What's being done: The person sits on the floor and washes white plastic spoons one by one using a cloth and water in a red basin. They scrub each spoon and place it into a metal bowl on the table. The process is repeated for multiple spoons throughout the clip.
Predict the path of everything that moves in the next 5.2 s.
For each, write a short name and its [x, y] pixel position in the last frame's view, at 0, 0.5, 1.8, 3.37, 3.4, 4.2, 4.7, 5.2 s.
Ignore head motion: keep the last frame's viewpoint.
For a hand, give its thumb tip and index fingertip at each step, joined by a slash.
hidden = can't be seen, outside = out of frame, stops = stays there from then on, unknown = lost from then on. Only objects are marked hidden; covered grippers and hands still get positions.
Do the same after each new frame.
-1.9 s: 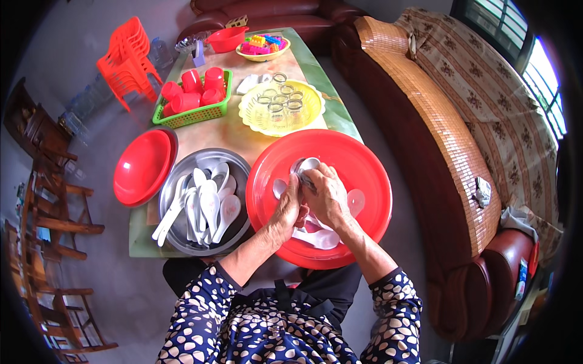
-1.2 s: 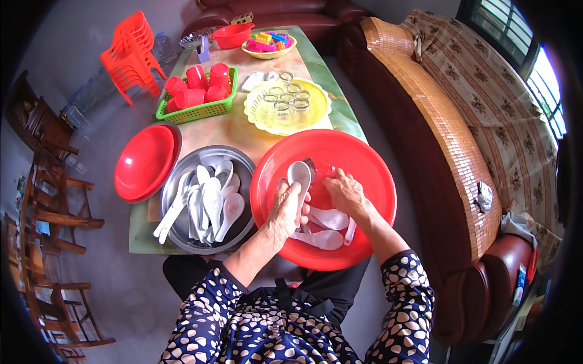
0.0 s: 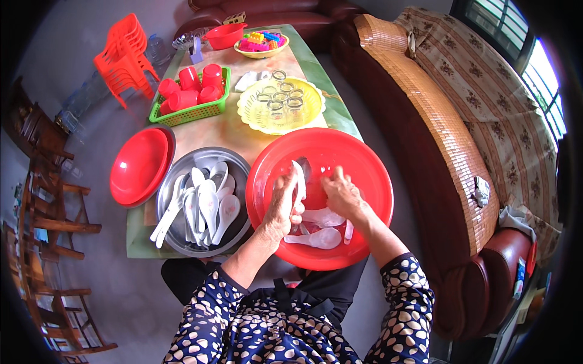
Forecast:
grey dishcloth: hidden [306, 180] [330, 177] [298, 211] [296, 212] [328, 236] stops
white plastic soup spoon: [298, 186] [296, 191] [296, 193] [294, 185] [293, 185] [331, 174] [334, 187] [226, 192]
left hand: [294, 171]/[299, 180] [284, 166]/[307, 183] [285, 167]/[299, 171] [280, 167]/[299, 167] [280, 167]/[298, 167] [315, 194]/[314, 194] [309, 212]/[305, 209] [222, 221]/[218, 226]
right hand: [327, 192]/[326, 184] [314, 180]/[308, 164] [332, 184]/[333, 175] [300, 213]/[293, 203] [301, 218]/[293, 207] [352, 166]/[349, 164] [352, 177]/[348, 179] [303, 186]/[300, 182]

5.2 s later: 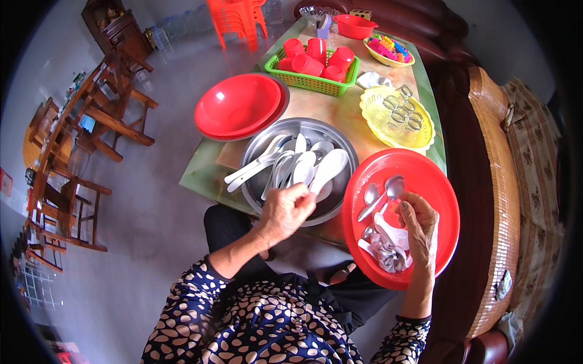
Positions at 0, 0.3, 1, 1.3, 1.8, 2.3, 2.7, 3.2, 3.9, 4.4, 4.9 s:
grey dishcloth: [390, 257] [390, 257] [387, 260] [379, 253] [391, 200] [388, 207] [399, 202] [387, 206] [403, 193] [394, 212] [405, 205]
white plastic soup spoon: [326, 172] [300, 175] [308, 178] stops
white plastic soup spoon: [392, 233] [392, 233] [392, 233] [392, 234] [386, 205] [384, 209] [387, 211] [389, 207] [391, 201] [398, 196] [394, 191]
left hand: [313, 197]/[306, 200] [288, 194]/[279, 200] [358, 211]/[352, 209] [381, 228]/[383, 222] [380, 213]/[382, 216] [377, 223]/[380, 227] [375, 223]/[378, 223] [377, 225]/[378, 227] [389, 205]/[389, 207] [394, 181]/[395, 205] [393, 195]/[394, 193]
right hand: [403, 203]/[399, 198] [388, 226]/[386, 218] [385, 251]/[394, 237] [386, 259]/[386, 252] [399, 213]/[401, 209] [391, 217]/[394, 205] [402, 207]/[404, 201] [388, 213]/[386, 213] [402, 200]/[409, 195] [387, 219]/[386, 212] [402, 207]/[400, 204]

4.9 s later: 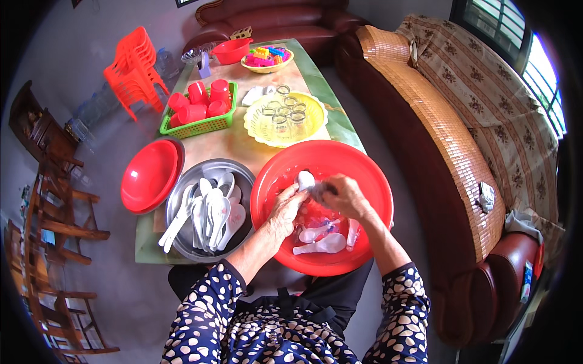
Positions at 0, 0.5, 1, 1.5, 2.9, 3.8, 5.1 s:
grey dishcloth: [322, 192] [322, 170] [310, 177] [318, 196] [306, 177] [304, 225] [329, 231]
white plastic soup spoon: [304, 185] [315, 189] [307, 187] [302, 182] [300, 184] [303, 179] [337, 181]
left hand: [307, 189]/[308, 186] [318, 193]/[321, 188] [317, 193]/[320, 190] [301, 185]/[304, 183] [293, 174]/[312, 178] [292, 173]/[311, 182] [322, 206]/[318, 203]
right hand: [320, 195]/[320, 193] [327, 159]/[327, 155] [320, 181]/[319, 166] [323, 199]/[321, 197] [303, 178]/[304, 172] [313, 235]/[310, 228] [348, 175]/[347, 180]

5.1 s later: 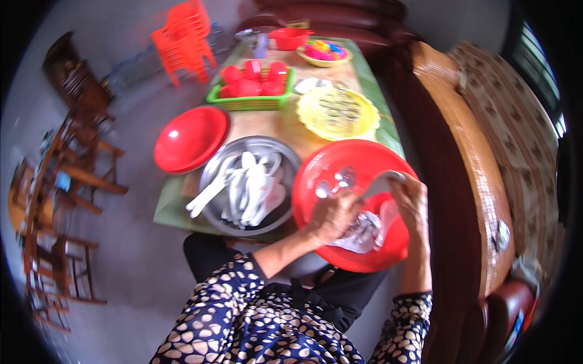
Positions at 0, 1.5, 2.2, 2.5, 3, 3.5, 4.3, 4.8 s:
grey dishcloth: [363, 229] [363, 229] [376, 186] [357, 196] [356, 175] [355, 174] [356, 202] [355, 176]
white plastic soup spoon: [380, 184] [240, 186] [242, 181] stops
white plastic soup spoon: hidden hidden [342, 226] [339, 187] [342, 180] [343, 182] [346, 175] [344, 182]
left hand: [361, 204]/[357, 201] [242, 204]/[225, 217] [343, 214]/[344, 212] [336, 196]/[336, 192] [341, 184]/[348, 186] [336, 165]/[350, 186] [345, 184]/[345, 180] [353, 193]/[353, 187]
right hand: [392, 180]/[389, 184] [367, 197]/[366, 198] [380, 183]/[381, 178] [364, 203]/[364, 195] [350, 189]/[350, 180] [357, 180]/[360, 169] [359, 206]/[355, 200] [362, 180]/[357, 166]

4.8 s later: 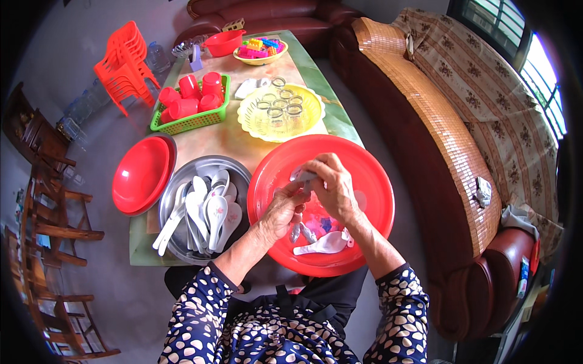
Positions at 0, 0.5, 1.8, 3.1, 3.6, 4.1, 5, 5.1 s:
grey dishcloth: [307, 177] [307, 187] [294, 202] [301, 195] [323, 221] stops
white plastic soup spoon: [299, 184] [306, 179] [296, 177] [299, 179] [297, 178] [307, 179] [334, 170] [333, 170]
left hand: [311, 193]/[311, 187] [309, 199]/[313, 185] [289, 176]/[301, 176] [287, 171]/[309, 172] [285, 165]/[311, 176] [311, 183]/[313, 195] [310, 195]/[305, 189] [311, 195]/[306, 189]
right hand: [317, 178]/[308, 166] [313, 195]/[306, 183] [301, 210]/[293, 204] [307, 203]/[301, 188] [321, 222]/[319, 204] [317, 175]/[313, 174] [349, 161]/[345, 161] [348, 161]/[344, 162]

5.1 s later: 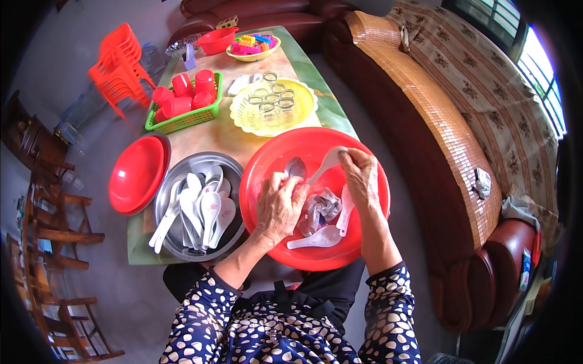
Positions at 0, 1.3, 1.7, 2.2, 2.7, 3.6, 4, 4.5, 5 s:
grey dishcloth: [320, 208] [320, 208] [320, 208] [324, 218] [326, 175] [299, 181] [296, 168] [298, 188] [314, 191]
white plastic soup spoon: [327, 163] [169, 204] [178, 195] stops
white plastic soup spoon: [319, 238] [319, 238] [319, 238] [319, 238] [322, 228] [293, 191] [293, 182] [295, 173] [297, 177]
left hand: [305, 188]/[300, 183] [179, 217]/[178, 222] [184, 213]/[177, 222] [255, 219]/[247, 218] [316, 234]/[304, 228] [294, 194]/[295, 200] [284, 172]/[296, 198] [280, 168]/[296, 184] [296, 177]/[300, 173]
right hand: [342, 153]/[338, 154] [315, 183]/[315, 193] [317, 185]/[319, 194] [322, 211]/[320, 209] [333, 162]/[328, 156] [299, 193]/[299, 177] [301, 175]/[302, 163] [305, 192]/[302, 184] [322, 194]/[313, 182]

